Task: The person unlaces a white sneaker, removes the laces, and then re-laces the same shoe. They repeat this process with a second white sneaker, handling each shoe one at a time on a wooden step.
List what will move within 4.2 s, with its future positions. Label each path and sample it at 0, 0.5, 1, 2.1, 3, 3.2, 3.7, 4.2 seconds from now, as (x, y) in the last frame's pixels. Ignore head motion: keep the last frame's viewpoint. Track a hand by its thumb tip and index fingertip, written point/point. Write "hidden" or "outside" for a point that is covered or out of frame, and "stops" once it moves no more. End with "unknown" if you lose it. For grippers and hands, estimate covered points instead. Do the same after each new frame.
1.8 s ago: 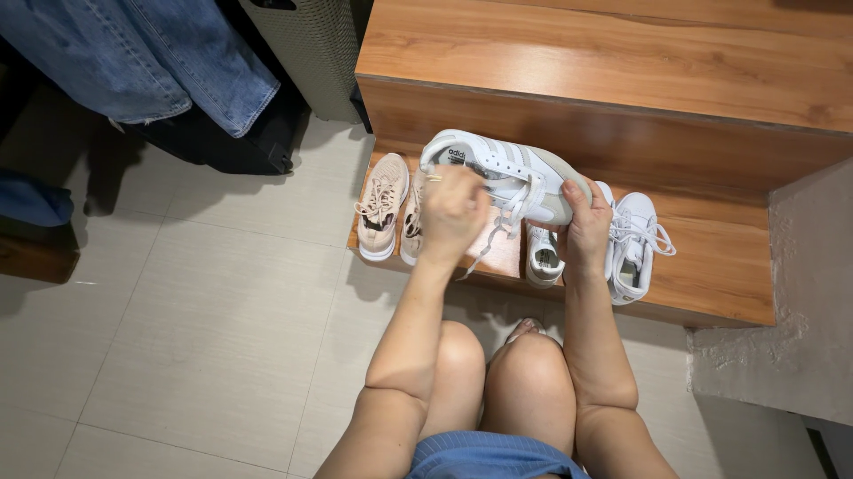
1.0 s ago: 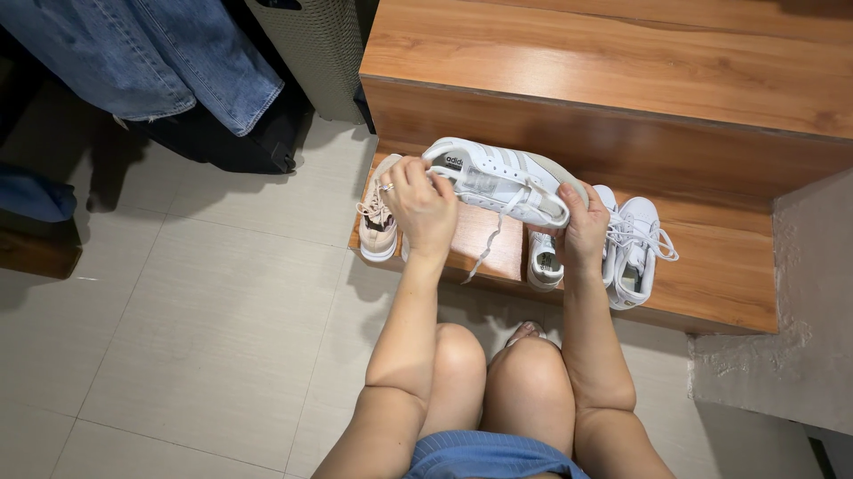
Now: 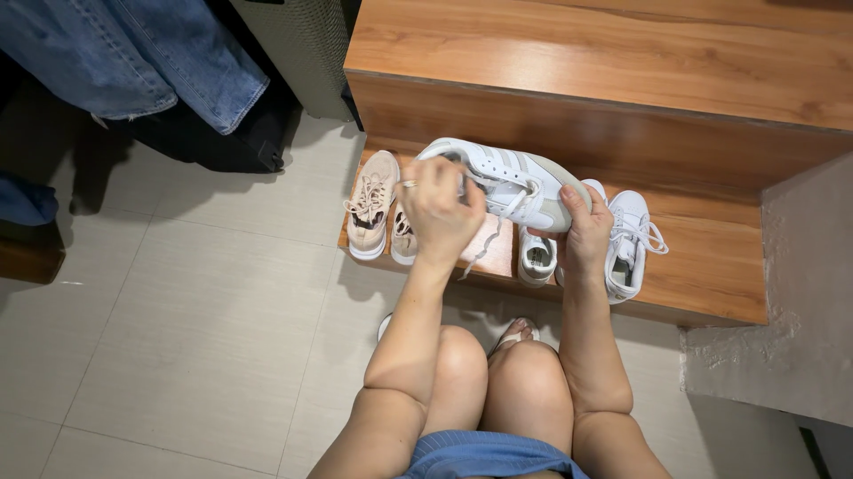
white shoelace: (501, 205) (518, 200) (508, 207) (509, 192) (504, 202) (505, 205) (506, 216) (510, 218)
left hand: (468, 183)/(461, 174) (496, 187)/(499, 187) (503, 192)/(495, 185) (504, 186)/(501, 176) (483, 186)/(485, 179) (474, 185)/(471, 179) (505, 206)/(501, 205) (498, 206)/(497, 211)
right hand: (570, 187)/(561, 182) (563, 189)/(556, 181) (559, 189)/(554, 181) (539, 190)/(551, 175) (551, 190)/(566, 175) (554, 190)/(564, 177) (546, 199)/(553, 183) (553, 202)/(558, 184)

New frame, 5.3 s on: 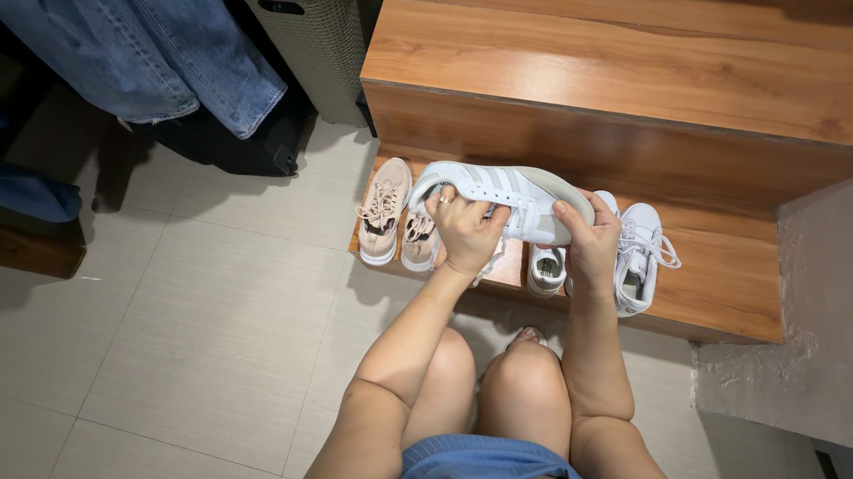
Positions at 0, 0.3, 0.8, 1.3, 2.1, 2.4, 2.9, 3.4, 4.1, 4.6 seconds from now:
white sneaker with grey stripes: (507, 198) (506, 196) (522, 192) (514, 204) (472, 170) (472, 168) (463, 168) (499, 147) (491, 182) (487, 200)
white shoelace: (516, 222) (518, 215) (531, 214) (527, 222) (487, 214) (483, 223) (504, 234) (513, 189) (521, 231) (555, 248)
left hand: (505, 201)/(497, 201) (487, 197)/(484, 190) (495, 209)/(494, 190) (491, 222)/(501, 207) (490, 198)/(488, 193) (482, 192)/(473, 182) (469, 187)/(460, 175) (506, 182)/(499, 172) (500, 200)/(491, 191) (498, 215)/(491, 206)
right hand: (560, 205)/(558, 193) (562, 195)/(569, 184) (580, 175)/(590, 172) (572, 174)/(580, 167) (489, 217)/(481, 216) (491, 243)/(483, 249) (536, 246)/(532, 253) (509, 208)/(511, 202) (540, 255)/(524, 257) (605, 293)/(583, 283)

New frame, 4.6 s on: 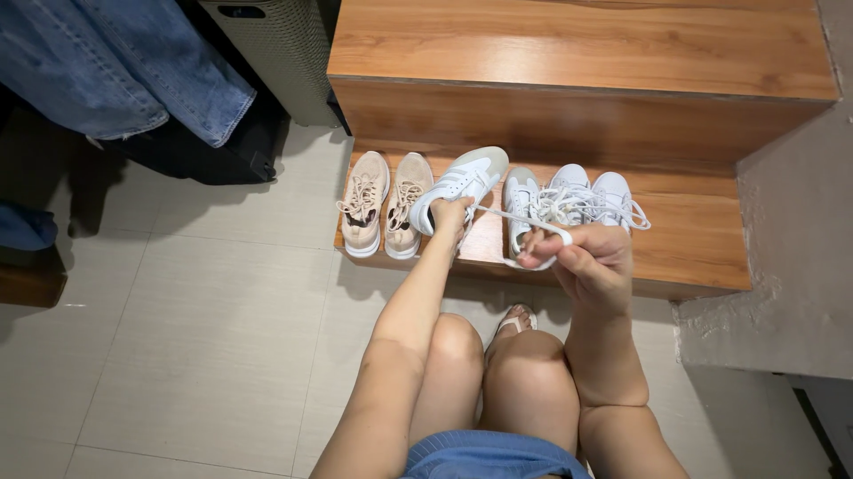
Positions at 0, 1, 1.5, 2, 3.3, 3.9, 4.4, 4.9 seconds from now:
white sneaker with grey stripes: (461, 186) (451, 142) (452, 155) (448, 171) (466, 186) (466, 180) (462, 171) (462, 216)
white shoelace: (516, 218) (499, 178) (490, 163) (500, 165) (501, 156) (499, 155) (501, 160) (483, 192)
left hand: (473, 200)/(466, 192) (443, 187)/(440, 151) (443, 180)/(445, 154) (447, 194)/(444, 175) (448, 197)/(454, 177) (447, 192)/(454, 171) (453, 191)/(448, 165) (461, 227)/(455, 213)
right hand: (566, 255)/(545, 249) (544, 146)/(550, 129) (504, 157)/(542, 100) (521, 149)/(568, 94) (493, 176)/(520, 109) (492, 176)/(518, 111) (494, 180)/(509, 126) (483, 209)/(485, 174)

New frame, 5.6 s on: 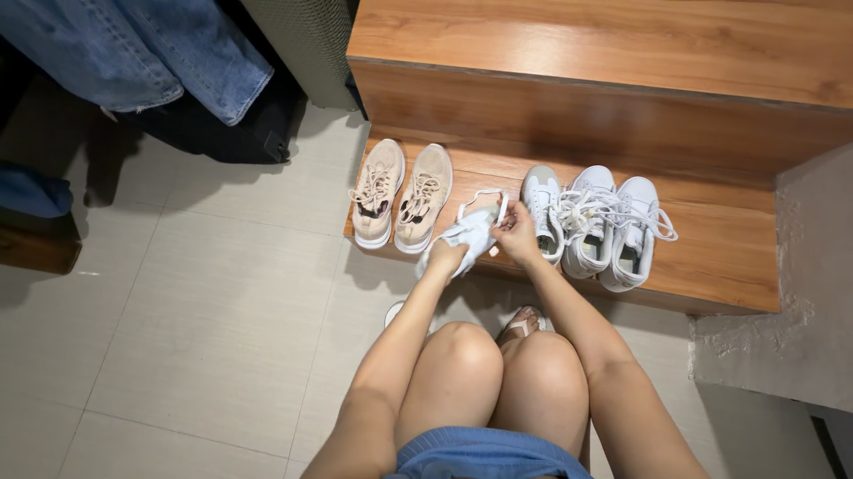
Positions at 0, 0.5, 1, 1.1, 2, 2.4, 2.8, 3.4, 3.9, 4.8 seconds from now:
white sneaker with grey stripes: (469, 234) (469, 229) (468, 230) (469, 230) (469, 229) (466, 231) (467, 226) (480, 217) (510, 169) (472, 197)
white shoelace: (488, 213) (489, 217) (488, 218) (489, 218) (489, 215) (489, 215) (491, 213) (498, 204) (541, 177) (496, 184)
left hand: (467, 247)/(456, 243) (461, 243)/(453, 237) (461, 243)/(451, 238) (463, 243)/(452, 239) (457, 234)/(451, 233) (478, 238)/(477, 231) (483, 230)/(474, 230) (485, 218)/(482, 215) (502, 210)/(501, 191) (483, 220)/(486, 200)
right hand: (491, 229)/(498, 204) (496, 220)/(508, 199) (491, 224)/(502, 204) (491, 223)/(503, 204) (493, 223)/(502, 209) (488, 223)/(497, 209) (489, 225)/(497, 212) (494, 209)/(505, 196) (521, 188)/(555, 167) (497, 200)/(515, 185)

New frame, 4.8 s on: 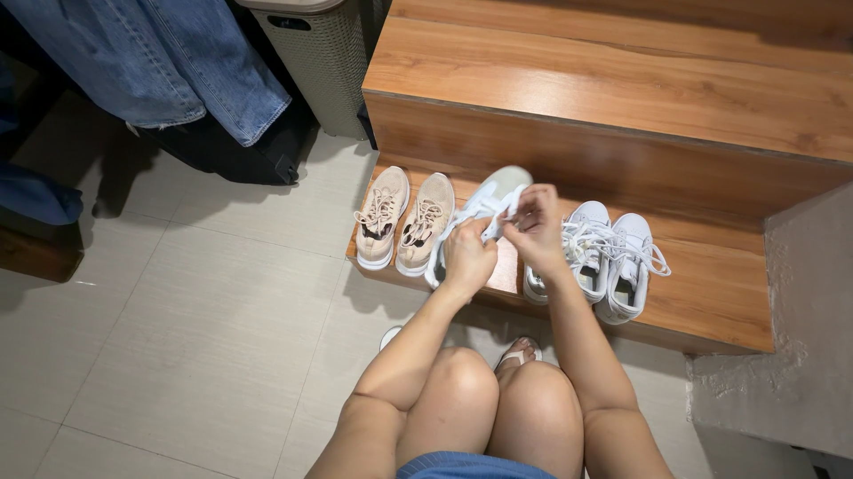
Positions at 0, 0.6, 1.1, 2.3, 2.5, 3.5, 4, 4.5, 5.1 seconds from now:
white sneaker with grey stripes: (478, 220) (461, 259) (465, 235) (514, 205) (515, 209) (488, 257) (479, 235) (491, 217) (521, 209)
white shoelace: (501, 208) (479, 245) (481, 237) (512, 215) (515, 215) (492, 246) (487, 249) (493, 225) (513, 228)
left hand: (488, 241)/(492, 222) (484, 267)/(477, 263) (482, 244)/(477, 239) (503, 230)/(499, 227) (478, 259)/(468, 255) (445, 251)/(457, 238) (427, 242)/(446, 217) (438, 245)/(451, 214) (490, 247)/(489, 235)
right hand: (502, 223)/(520, 209) (483, 254)/(493, 240) (493, 237)/(497, 231) (550, 220)/(501, 175) (542, 220)/(507, 171) (541, 189)/(528, 199) (513, 239)/(501, 196) (513, 212)/(523, 166) (565, 209)/(515, 159)

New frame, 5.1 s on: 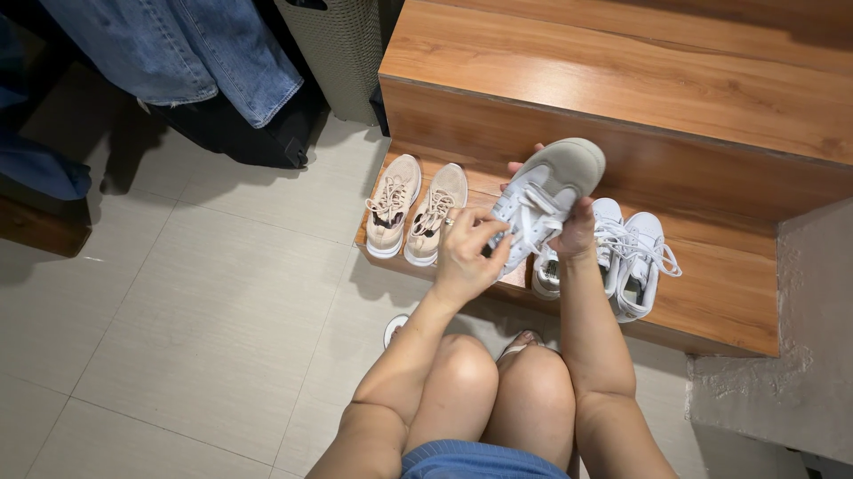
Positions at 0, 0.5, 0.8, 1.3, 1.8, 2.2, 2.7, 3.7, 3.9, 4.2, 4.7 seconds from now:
white sneaker with grey stripes: (541, 201) (542, 204) (540, 208) (541, 208) (554, 215) (544, 211) (549, 217) (538, 223) (539, 226) (525, 234) (495, 213)
white shoelace: (532, 221) (533, 224) (513, 229) (540, 237) (515, 240) (541, 229) (536, 235) (537, 226) (538, 232) (530, 241) (508, 215)
left hand: (507, 239)/(507, 226) (520, 238)/(524, 224) (474, 242)/(466, 233) (512, 240)/(513, 229) (442, 263)/(443, 254) (530, 247)/(525, 235) (494, 245)/(488, 249) (532, 241)/(533, 232) (532, 238)/(502, 204) (528, 243)/(506, 200) (505, 223)/(466, 177)
right hand: (589, 203)/(537, 148) (590, 203)/(534, 150) (598, 199)/(539, 150) (595, 199)/(534, 154) (616, 199)/(551, 156) (600, 200)/(533, 158) (611, 201)/(538, 158) (590, 202)/(521, 168) (596, 202)/(521, 168) (579, 189)/(524, 169) (527, 223)/(526, 210)

